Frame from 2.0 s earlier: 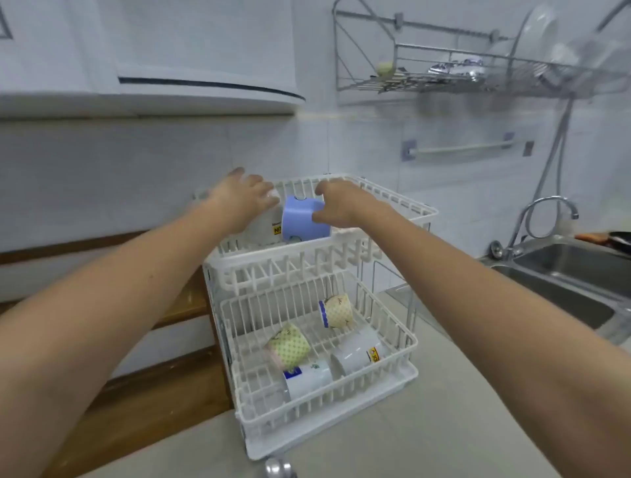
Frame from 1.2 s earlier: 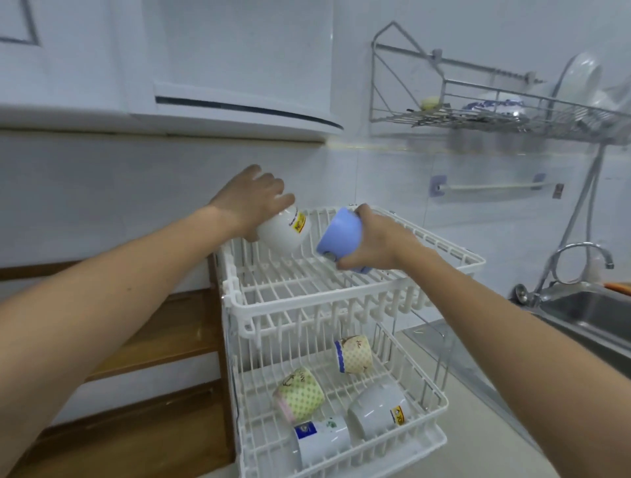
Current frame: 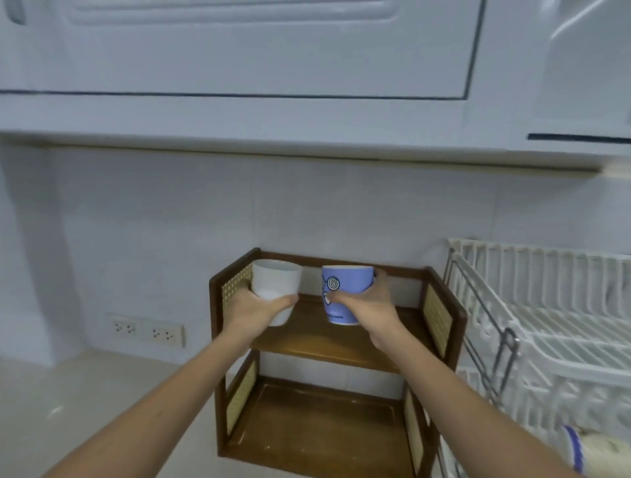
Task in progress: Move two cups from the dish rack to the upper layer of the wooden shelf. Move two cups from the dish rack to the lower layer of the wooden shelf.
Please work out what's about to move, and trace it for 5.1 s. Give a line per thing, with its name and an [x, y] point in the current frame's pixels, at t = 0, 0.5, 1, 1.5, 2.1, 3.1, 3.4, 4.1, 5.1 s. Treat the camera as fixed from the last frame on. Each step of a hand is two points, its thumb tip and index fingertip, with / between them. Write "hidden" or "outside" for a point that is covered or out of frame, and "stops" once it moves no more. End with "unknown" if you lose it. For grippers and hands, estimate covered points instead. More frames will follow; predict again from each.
blue cartoon face mug: [346, 293] [335, 302] stops
green patterned cup: [527, 474] [527, 474] [527, 474] [527, 474] [527, 474] [528, 475] [531, 465] outside [268, 410]
cream Eiffel Tower cup: [596, 453] [596, 453] [596, 453] [596, 453] [596, 453] [590, 458] [588, 447] outside [316, 416]
left hand: [295, 297]/[267, 285] [302, 297]/[269, 288] [297, 302]/[264, 288] [303, 330]/[273, 305] outside outside/[510, 439] outside/[507, 430] outside [287, 422]/[251, 390]
right hand: [325, 298]/[352, 274] [314, 307]/[349, 281] [312, 314]/[345, 283] [350, 347]/[371, 317] outside outside/[599, 430] outside/[604, 422] outside [308, 436]/[319, 388]

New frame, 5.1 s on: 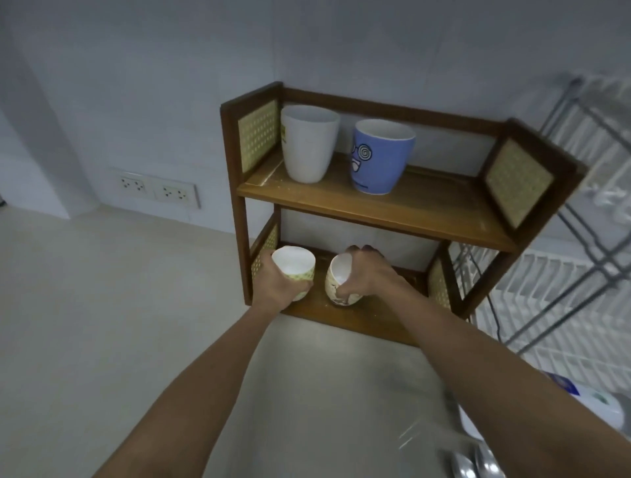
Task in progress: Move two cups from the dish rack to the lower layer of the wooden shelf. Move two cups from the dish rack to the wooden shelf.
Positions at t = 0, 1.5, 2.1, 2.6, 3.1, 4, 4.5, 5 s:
small white mug with blue label: [587, 399] [587, 399] [580, 397] [569, 374] outside [363, 313] [366, 281] [374, 272]
white Jotun mug with broken handle: outside outside outside [630, 391] outside [483, 202] [457, 166] [459, 165]
left hand: [313, 281]/[275, 251] [539, 456]/[562, 453] [580, 418]/[548, 368] [577, 384]/[537, 346] outside [399, 300]/[346, 250] [391, 279]/[361, 234] [397, 270]/[373, 234]
right hand: [335, 295]/[346, 254] outside/[630, 412] outside [612, 368]/outside outside [458, 200]/[527, 160] [429, 155]/[495, 142] [443, 195]/[497, 170]

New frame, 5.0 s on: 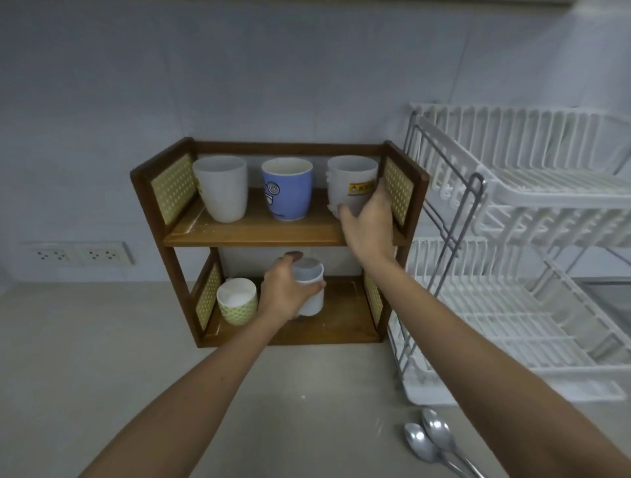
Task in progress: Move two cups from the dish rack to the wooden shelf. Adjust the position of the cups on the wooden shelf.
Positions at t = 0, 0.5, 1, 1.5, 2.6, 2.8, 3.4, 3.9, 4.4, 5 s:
white Jotun mug: [222, 187] [222, 187] [222, 187] [222, 187] [227, 193] [223, 192] [214, 190] [209, 182] stops
small white mug with blue label: [308, 286] [341, 294] [345, 295] [341, 292] stops
left hand: [325, 279]/[301, 253] [356, 291]/[334, 266] [360, 295]/[340, 271] [314, 305]/[312, 287] [236, 181]/[240, 150] [246, 172]/[218, 156] [235, 179]/[229, 149] [306, 188]/[299, 170] [307, 185]/[302, 155] [225, 303]/[259, 280]
right hand: [343, 211]/[378, 184] [326, 400]/[360, 364] [321, 415]/[349, 367] [331, 390]/[352, 355] [254, 176]/[291, 166] [265, 183]/[282, 156] [275, 184]/[280, 150] [334, 181]/[339, 150] [335, 180]/[342, 154] [295, 304]/[297, 290]

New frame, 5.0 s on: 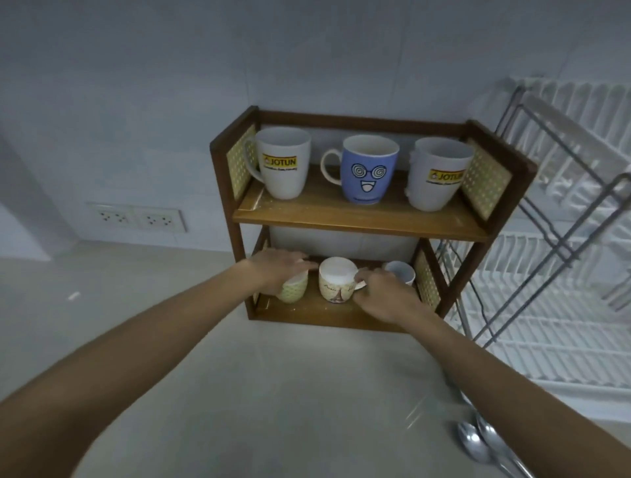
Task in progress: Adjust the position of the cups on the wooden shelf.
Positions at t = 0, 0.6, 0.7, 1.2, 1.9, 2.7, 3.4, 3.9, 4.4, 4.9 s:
green patterned cup: [292, 285] [293, 281] [295, 280] [298, 278] [295, 276] [289, 271] [295, 284] [295, 278] stops
cream Eiffel Tower cup: [338, 280] [333, 280] [331, 283] [345, 281] [346, 281] stops
small white mug with blue label: [399, 275] [399, 275] [399, 275] [399, 275] [399, 275] [400, 287] [401, 290] [404, 285] stops
left hand: [282, 282]/[315, 261] [282, 290]/[299, 256] [290, 291]/[300, 255] [298, 289]/[297, 256] [298, 288]/[294, 252] [359, 288]/[349, 259] [325, 277]/[315, 244] [299, 284]/[296, 253] [313, 291]/[309, 257] [414, 434]/[423, 415]
right hand: [354, 291]/[355, 276] [331, 293]/[327, 256] [342, 296]/[322, 262] [329, 281]/[343, 262] [352, 292]/[333, 262] [406, 292]/[392, 267] [369, 275]/[369, 249] [348, 290]/[343, 256] [356, 296]/[359, 262] [475, 444]/[466, 420]

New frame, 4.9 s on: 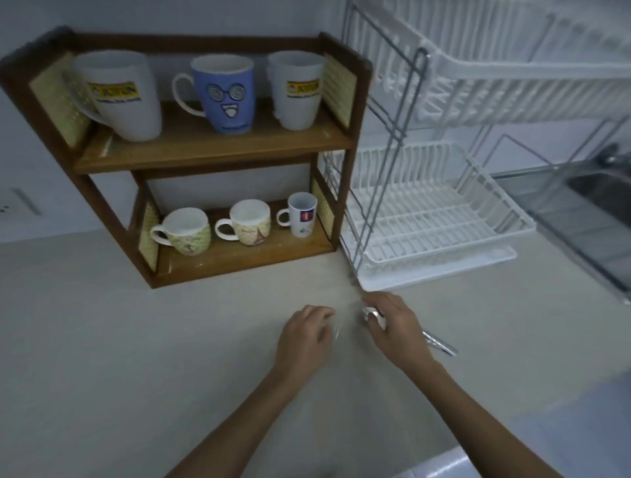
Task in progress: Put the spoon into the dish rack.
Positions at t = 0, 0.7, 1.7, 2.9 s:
metal spoon: [386, 326] [386, 326] [362, 329] [368, 223]
metal spoon: [430, 339] [375, 319] [366, 319] [373, 224]
left hand: [326, 328]/[332, 312] [411, 363]/[408, 337] [376, 352]/[370, 342] [382, 225]/[384, 224]
right hand: [372, 318]/[364, 302] [425, 331]/[425, 317] [435, 329]/[431, 328] [409, 221]/[409, 220]

